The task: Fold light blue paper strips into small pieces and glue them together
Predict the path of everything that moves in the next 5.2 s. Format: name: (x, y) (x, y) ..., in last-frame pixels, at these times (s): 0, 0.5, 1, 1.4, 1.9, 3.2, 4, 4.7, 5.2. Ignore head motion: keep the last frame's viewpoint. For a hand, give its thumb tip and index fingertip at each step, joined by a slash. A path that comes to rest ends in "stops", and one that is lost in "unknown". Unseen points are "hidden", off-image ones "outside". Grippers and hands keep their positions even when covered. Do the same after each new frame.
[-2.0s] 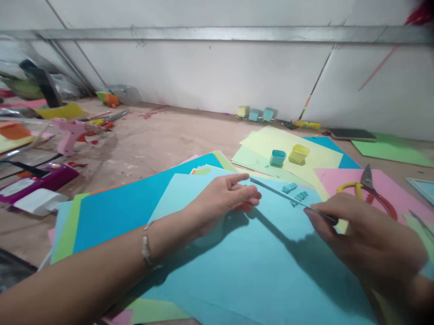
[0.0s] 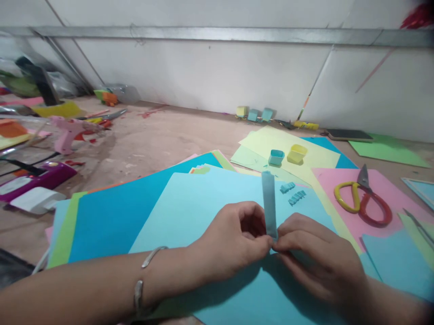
light blue paper strip: (269, 208) (265, 214) (266, 208) (268, 230) (278, 248) (277, 225) (284, 223) (279, 228) (280, 231)
left hand: (273, 248)/(267, 237) (274, 254)/(274, 245) (282, 236)/(265, 232) (278, 260)/(273, 249) (283, 234)/(267, 241) (277, 235)/(279, 235) (273, 219)/(271, 229) (265, 226)/(272, 228) (269, 232)/(273, 241)
right hand: (284, 246)/(279, 256) (286, 251)/(280, 261) (284, 241)/(276, 250) (286, 242)/(268, 236) (292, 246)/(274, 248) (287, 227)/(292, 243) (292, 226)/(294, 239) (295, 230)/(287, 234) (292, 226)/(293, 243)

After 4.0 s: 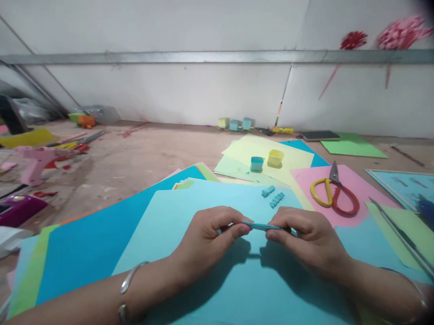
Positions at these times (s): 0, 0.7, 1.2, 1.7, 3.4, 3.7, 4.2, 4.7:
light blue paper strip: (260, 227) (257, 232) (258, 235) (257, 225) (244, 215) (239, 208) stops
metal tweezers: (403, 237) (403, 237) (403, 237) (403, 237) (350, 196) (261, 215) (261, 217) (262, 218)
left hand: (250, 224)/(250, 234) (245, 232)/(252, 233) (248, 238)/(253, 246) (248, 230)/(253, 231) (241, 209)/(246, 222) (237, 203)/(242, 216) stops
right hand: (267, 229)/(270, 240) (269, 232)/(264, 236) (267, 229)/(270, 244) (267, 232)/(260, 221) (351, 207)/(340, 199) (269, 229)/(264, 234) (273, 235)/(270, 241) (274, 235)/(268, 238)

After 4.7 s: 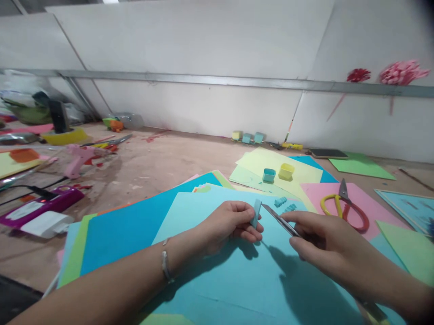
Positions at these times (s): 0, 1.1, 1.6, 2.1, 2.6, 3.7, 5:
light blue paper strip: (256, 214) (270, 223) (272, 228) (272, 231) (271, 228) (274, 235) (267, 226)
metal tweezers: (282, 222) (289, 226) (292, 229) (291, 227) (268, 222) (417, 248) (417, 248)
left hand: (256, 210)/(258, 221) (267, 229)/(266, 241) (267, 234)/(266, 246) (269, 237)/(268, 249) (268, 235)/(265, 247) (269, 236)/(264, 250) (261, 226)/(264, 227)
right hand: (293, 238)/(286, 241) (281, 225)/(277, 233) (284, 228)/(282, 238) (278, 226)/(272, 234) (277, 229)/(281, 239) (291, 232)/(284, 228) (278, 226)/(278, 236)

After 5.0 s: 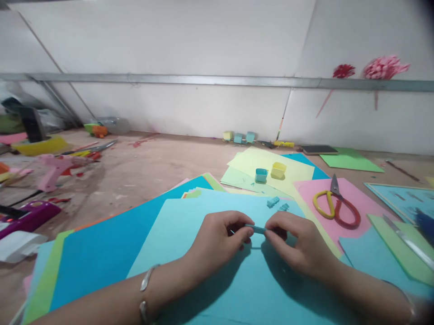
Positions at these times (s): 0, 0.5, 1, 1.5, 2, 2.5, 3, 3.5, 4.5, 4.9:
light blue paper strip: (258, 230) (254, 231) (258, 228) (260, 232) (261, 236) (263, 241) (262, 245) (260, 248) (259, 245) (260, 252)
left hand: (252, 230)/(255, 231) (253, 235)/(255, 237) (266, 244)/(253, 241) (262, 247)/(255, 241) (261, 244)/(255, 239) (263, 250)/(258, 243) (256, 249)/(257, 241) (250, 250)/(256, 246) (255, 254)/(258, 255) (260, 260)/(264, 253)
right hand: (269, 230)/(269, 240) (266, 236)/(264, 244) (260, 235)/(262, 241) (263, 240)/(267, 243) (260, 242)/(265, 244) (263, 244)/(268, 246) (271, 243)/(265, 248) (258, 237)/(264, 245) (264, 245)/(270, 258) (271, 249)/(288, 263)

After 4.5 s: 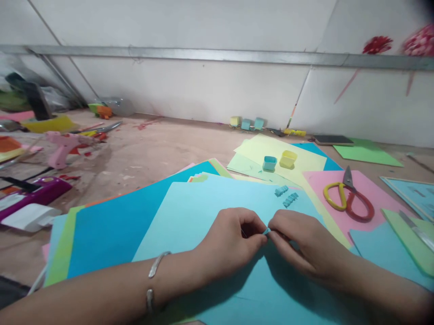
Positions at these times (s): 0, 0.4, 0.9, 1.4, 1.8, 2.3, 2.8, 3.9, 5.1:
light blue paper strip: (267, 232) (269, 238) (271, 229) (273, 231) (272, 224) (272, 230) (273, 228) (269, 229) (272, 242)
left hand: (263, 240)/(266, 241) (268, 246)/(273, 240) (273, 238)/(268, 235) (276, 244)/(269, 233) (273, 232)/(266, 234) (268, 236)/(268, 241) (267, 234)/(269, 239) (275, 241)/(267, 228) (278, 255)/(271, 250)
right hand: (273, 232)/(278, 245) (280, 236)/(299, 251) (282, 228)/(272, 229) (285, 229)/(267, 226) (280, 221)/(269, 226) (279, 231)/(274, 237) (277, 228)/(274, 235) (279, 237)/(268, 235) (281, 233)/(294, 256)

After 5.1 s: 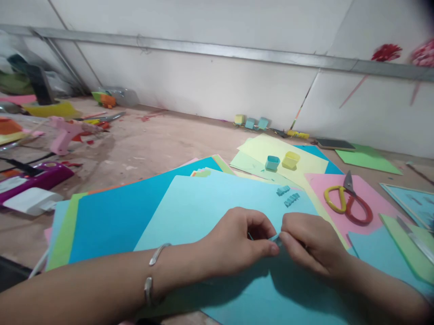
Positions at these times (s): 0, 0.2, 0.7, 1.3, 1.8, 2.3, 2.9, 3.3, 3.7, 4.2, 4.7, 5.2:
light blue paper strip: (275, 238) (272, 225) (272, 224) (273, 222) (274, 224) (274, 224) (269, 230) (268, 234) (270, 232) (276, 226) (271, 227) (284, 227)
left hand: (281, 251)/(274, 246) (274, 236)/(269, 236) (273, 234)/(271, 235) (264, 224)/(265, 231) (266, 229)/(266, 236) (265, 230)/(265, 238) (264, 237)/(260, 251) (265, 242)/(265, 260) (265, 231)/(270, 249) (259, 255)/(296, 243) (256, 250)/(295, 231) (276, 221)/(279, 238)
right hand: (285, 230)/(296, 253) (280, 225)/(273, 230) (280, 216)/(279, 226) (282, 223)/(273, 227) (282, 223)/(277, 229) (282, 223)/(280, 232) (280, 225)/(277, 240) (275, 231)/(278, 250) (277, 230)/(274, 246) (292, 235)/(272, 218) (283, 236)/(267, 213) (294, 236)/(278, 214)

